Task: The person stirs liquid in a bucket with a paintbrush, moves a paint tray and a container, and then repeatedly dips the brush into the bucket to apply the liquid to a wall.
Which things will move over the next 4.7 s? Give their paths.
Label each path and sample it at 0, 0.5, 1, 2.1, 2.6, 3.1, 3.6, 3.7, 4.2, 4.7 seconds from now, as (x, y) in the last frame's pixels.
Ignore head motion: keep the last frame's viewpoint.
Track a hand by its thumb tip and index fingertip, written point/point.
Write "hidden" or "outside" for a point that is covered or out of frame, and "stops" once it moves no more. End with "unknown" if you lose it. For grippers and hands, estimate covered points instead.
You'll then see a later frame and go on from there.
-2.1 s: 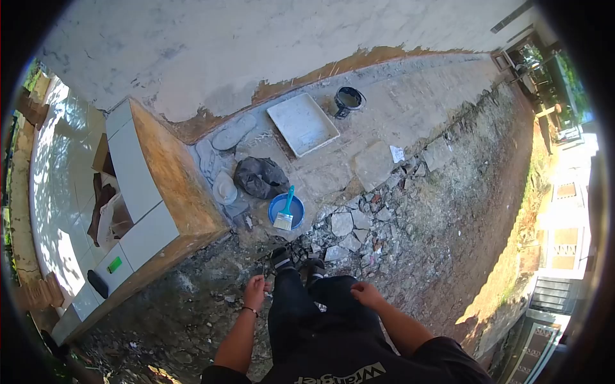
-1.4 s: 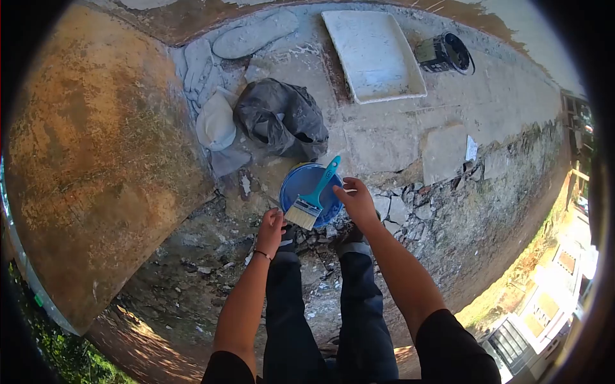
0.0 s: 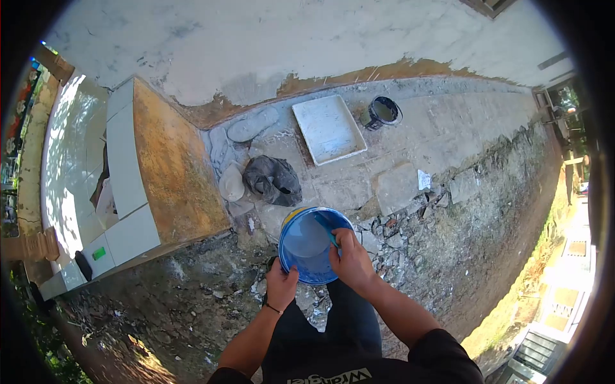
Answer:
blue and yellow paint bucket: (315, 245) (336, 308) (320, 324) (339, 339) (353, 327) (361, 323) (370, 319) (373, 320) (422, 304) (480, 271)
teal-handled paintbrush: (328, 232) (338, 317) (336, 334) (329, 323) (364, 324) (395, 338) (358, 345) (369, 342) (437, 293) (482, 283)
left hand: (294, 266)/(293, 261) (298, 330)/(297, 320) (276, 337)/(276, 327) (297, 353)/(298, 344) (310, 344)/(306, 339) (313, 342)/(313, 334) (320, 339)/(318, 330) (324, 339)/(321, 332) (378, 328)/(375, 319) (456, 295)/(455, 288)
right hand: (332, 247)/(338, 239) (337, 338)/(340, 326) (338, 350)/(340, 339) (350, 353)/(332, 345) (360, 352)/(361, 338) (400, 348)/(406, 336) (361, 359)/(365, 347) (374, 356)/(377, 344) (426, 317)/(431, 306) (486, 307)/(487, 302)

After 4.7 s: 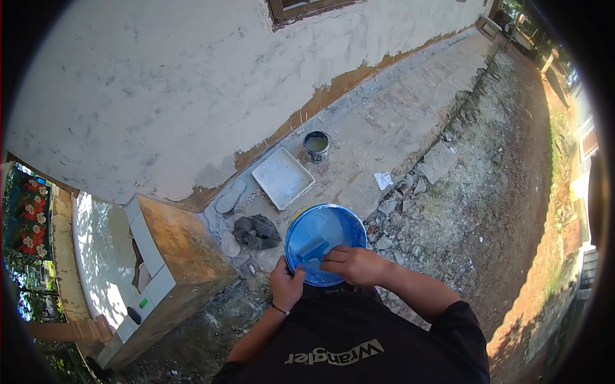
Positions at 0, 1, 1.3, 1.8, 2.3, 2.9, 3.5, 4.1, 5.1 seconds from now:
blue and yellow paint bucket: (325, 244) (342, 174) (310, 125) (280, 65) (284, 40) (261, 48) (249, 53) (256, 47) (272, 62)
teal-handled paintbrush: (316, 252) (348, 162) (311, 116) (276, 39) (277, 29) (250, 9) (241, 35) (250, 31) (278, 20)
left hand: (301, 265)/(298, 261) (317, 190)/(316, 184) (288, 141)/(286, 140) (260, 79)/(258, 80) (270, 51)/(267, 53) (246, 63)/(244, 64) (231, 70)/(230, 73) (241, 63)/(239, 64) (263, 74)/(258, 72)
right hand: (342, 272)/(323, 266) (361, 179)/(357, 172) (318, 121)/(316, 116) (281, 40)/(280, 37) (283, 28)/(281, 27) (261, 3)/(259, 3) (249, 33)/(246, 31) (258, 30)/(255, 27) (286, 22)/(280, 14)

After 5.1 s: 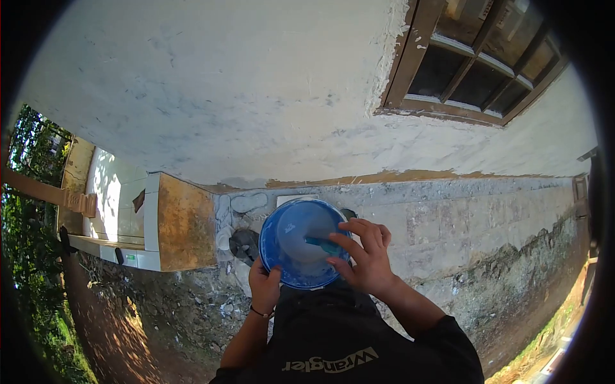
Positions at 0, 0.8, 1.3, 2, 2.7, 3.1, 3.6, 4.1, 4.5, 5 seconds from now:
blue and yellow paint bucket: (305, 243) (297, 232) (316, 235) (342, 235) (371, 249) (371, 248) (320, 242) (267, 241) (282, 246) (316, 255)
teal-handled paintbrush: (327, 246) (298, 254) (316, 252) (342, 246) (367, 265) (368, 265) (320, 260) (267, 260) (280, 266) (313, 274)
small black paint container: (348, 214) (348, 214) (344, 220) (357, 228) (401, 269) stops
white paint tray: (293, 201) (293, 201) (293, 201) (293, 201) (293, 201) (293, 201) (293, 201) (300, 217) (319, 225) (369, 249)
left hand: (278, 266)/(278, 254) (278, 241)/(273, 232) (297, 241)/(293, 231) (329, 238)/(324, 232) (362, 248)/(357, 242) (361, 247)/(356, 241) (306, 247)/(300, 238) (252, 245)/(245, 238) (267, 249)/(260, 242) (302, 255)/(295, 246)
right hand: (335, 254)/(338, 237) (352, 239)/(354, 244) (350, 229)/(353, 232) (361, 241)/(362, 240) (394, 280)/(394, 280) (396, 281)/(394, 281) (336, 260)/(338, 264) (310, 245)/(311, 248) (328, 256)/(329, 257) (368, 280)/(369, 280)

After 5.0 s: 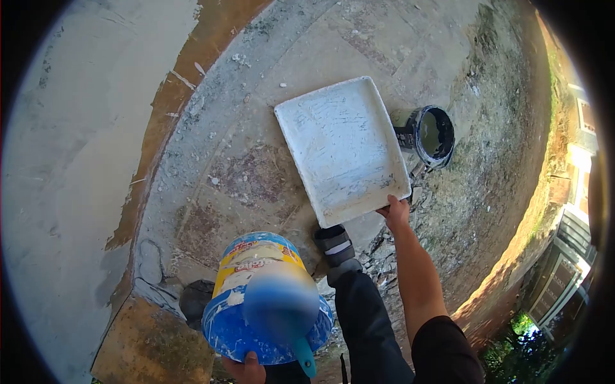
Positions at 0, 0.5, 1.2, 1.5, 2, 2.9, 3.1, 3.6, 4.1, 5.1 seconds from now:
blue and yellow paint bucket: (266, 298) (293, 288) hidden hidden hidden hidden hidden hidden hidden hidden
teal-handled paintbrush: (300, 346) (333, 339) hidden hidden hidden hidden hidden hidden hidden hidden
left hand: (245, 352)/(219, 333) (270, 345)/(248, 323) unknown

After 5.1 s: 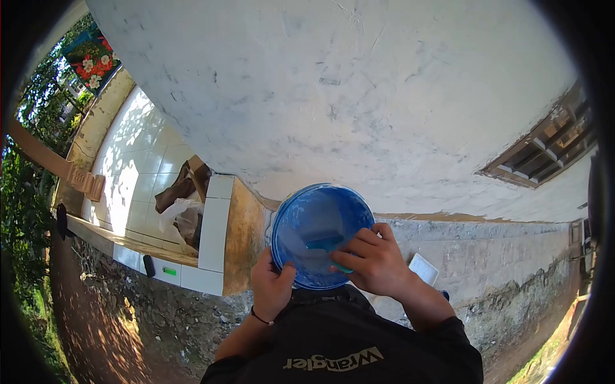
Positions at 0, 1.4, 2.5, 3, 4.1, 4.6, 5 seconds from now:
blue and yellow paint bucket: (322, 236) (198, 207) (213, 202) (263, 163) (221, 190) (217, 197) (218, 198)
teal-handled paintbrush: (329, 247) (187, 202) (231, 193) (296, 147) (217, 181) (211, 183) (214, 190)
left hand: (291, 261)/(288, 249) (174, 219)/(179, 215) (184, 215)/(191, 209) (232, 183)/(236, 175) (198, 200)/(202, 198) (194, 206)/(199, 205) (194, 207)/(199, 205)
right hand: (339, 266)/(337, 259) (195, 213)/(199, 203) (269, 188)/(270, 184) (335, 135)/(331, 134) (223, 177)/(229, 174) (214, 186)/(220, 183) (218, 187)/(225, 185)

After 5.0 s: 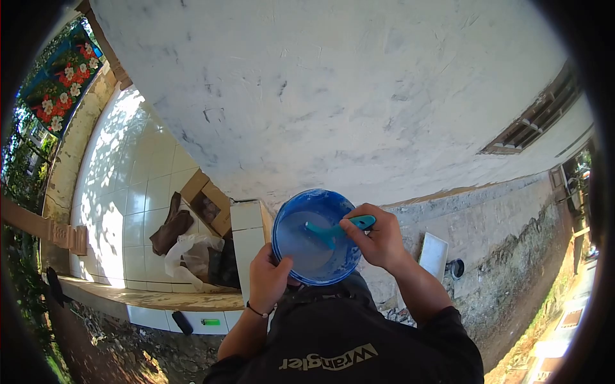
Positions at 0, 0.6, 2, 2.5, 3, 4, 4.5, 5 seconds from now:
blue and yellow paint bucket: (317, 237) (315, 240) (300, 231) (288, 233) (285, 235) (270, 237) (252, 235) (216, 226)
teal-handled paintbrush: (333, 231) (329, 228) (330, 224) (311, 230) (313, 226) (288, 238) (277, 230) (257, 177)
left hand: (289, 255)/(289, 251) (288, 258)/(288, 252) (268, 250)/(271, 243) (258, 252)/(262, 246) (256, 254)/(258, 248) (245, 258)/(248, 251) (227, 257)/(232, 249) (195, 250)/(201, 244)
right hand: (341, 227)/(346, 223) (337, 231)/(342, 227) (344, 225)/(349, 219) (334, 219)/(336, 218) (327, 221)/(330, 218) (300, 238)/(305, 232) (293, 222)/(296, 219) (304, 176)/(306, 163)

